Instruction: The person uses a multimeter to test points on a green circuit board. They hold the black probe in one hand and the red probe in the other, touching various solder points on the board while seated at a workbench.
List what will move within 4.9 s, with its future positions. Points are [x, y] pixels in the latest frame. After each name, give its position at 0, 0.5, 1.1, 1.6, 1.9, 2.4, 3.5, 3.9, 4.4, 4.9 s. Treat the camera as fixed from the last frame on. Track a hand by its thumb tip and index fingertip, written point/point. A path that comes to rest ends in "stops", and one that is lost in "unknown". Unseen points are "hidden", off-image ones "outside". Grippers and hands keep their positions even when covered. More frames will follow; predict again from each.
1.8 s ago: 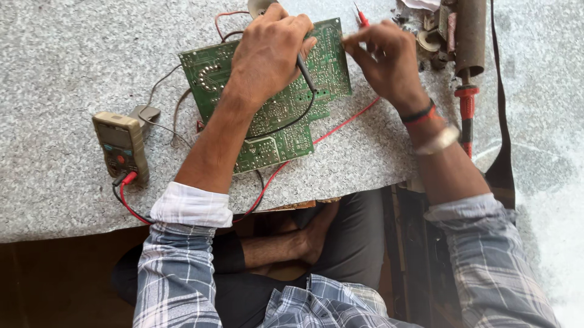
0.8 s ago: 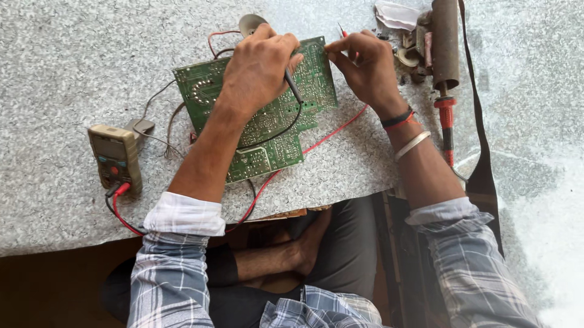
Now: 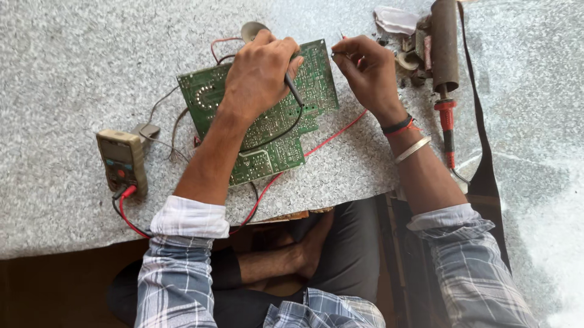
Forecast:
right hand: [335, 57]/[337, 51] [362, 44]/[346, 50] [326, 55]/[337, 77] [336, 65]/[335, 74] [349, 71]/[334, 62] [339, 67]/[333, 47] [355, 50]/[358, 34] [340, 66]/[337, 48] [341, 59]/[339, 44] [338, 59]/[330, 55]

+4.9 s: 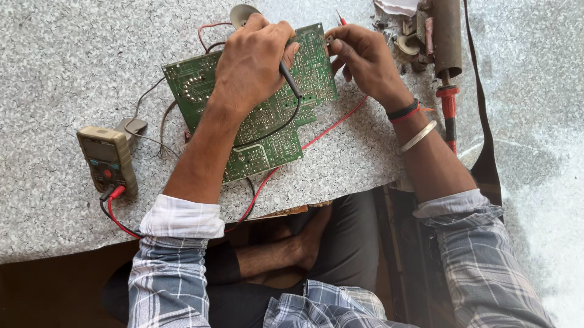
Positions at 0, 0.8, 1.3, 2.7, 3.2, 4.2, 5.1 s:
right hand: [333, 43]/[325, 40] [334, 46]/[328, 42] [334, 49]/[328, 47] [333, 36]/[336, 30] [336, 35]/[341, 39] [330, 41]/[332, 38] [337, 37]/[333, 40]

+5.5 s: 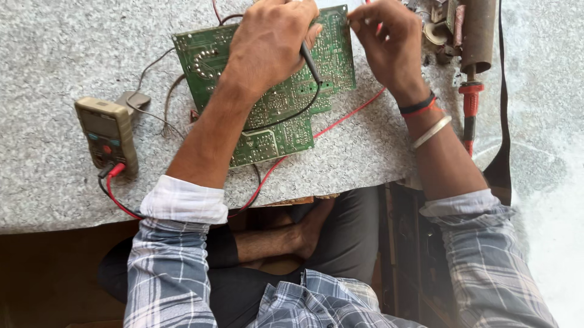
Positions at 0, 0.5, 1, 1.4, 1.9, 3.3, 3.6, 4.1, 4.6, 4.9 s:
right hand: [357, 22]/[353, 20] [357, 22]/[354, 20] [355, 22]/[353, 21] [374, 20]/[370, 16] [383, 44]/[360, 29] [374, 48]/[356, 40] [374, 49]/[354, 35] [368, 48]/[358, 51] [370, 38]/[358, 37] [368, 15]/[368, 11]

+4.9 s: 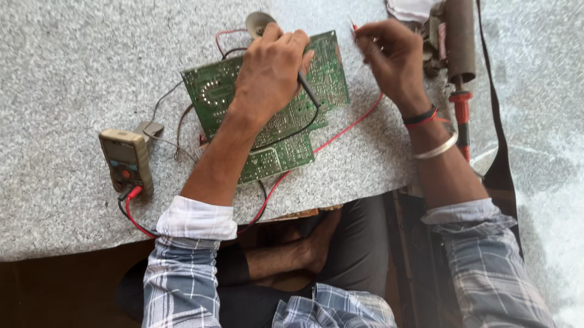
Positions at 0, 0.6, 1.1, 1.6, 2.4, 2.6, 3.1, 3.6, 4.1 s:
right hand: [358, 39]/[357, 36] [341, 42]/[341, 37] [342, 38]/[338, 34] [344, 43]/[341, 43] [342, 38]/[340, 37] [338, 37]/[337, 37] [340, 39]/[338, 39] [338, 38]/[338, 37] [346, 21]/[344, 19]

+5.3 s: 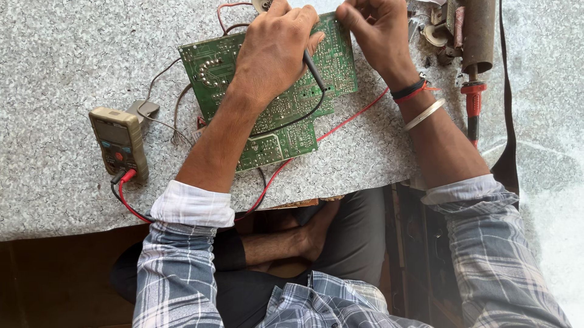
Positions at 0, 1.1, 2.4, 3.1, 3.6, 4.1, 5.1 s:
right hand: [342, 7]/[345, 12] [343, 19]/[347, 15] [357, 26]/[345, 25] [357, 26]/[345, 24] [357, 26]/[345, 24] [354, 26]/[344, 23] [344, 18]/[338, 10]

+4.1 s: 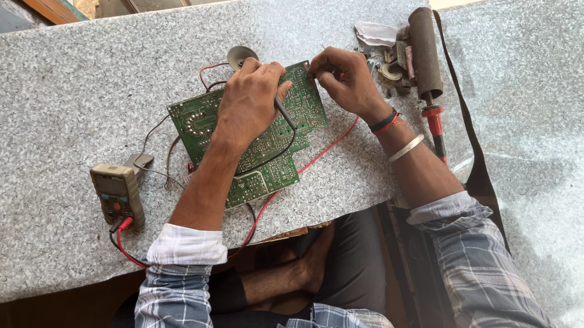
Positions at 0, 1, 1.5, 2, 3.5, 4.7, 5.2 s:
small dark electronic component: [312, 74] [309, 66] [308, 66] [321, 67] [324, 68] [318, 81] hidden
right hand: [322, 72]/[313, 71] [313, 66]/[306, 61] [313, 66]/[307, 61] [326, 61]/[317, 61] [331, 67]/[317, 68] [327, 74]/[316, 76] [324, 79]/[315, 82]

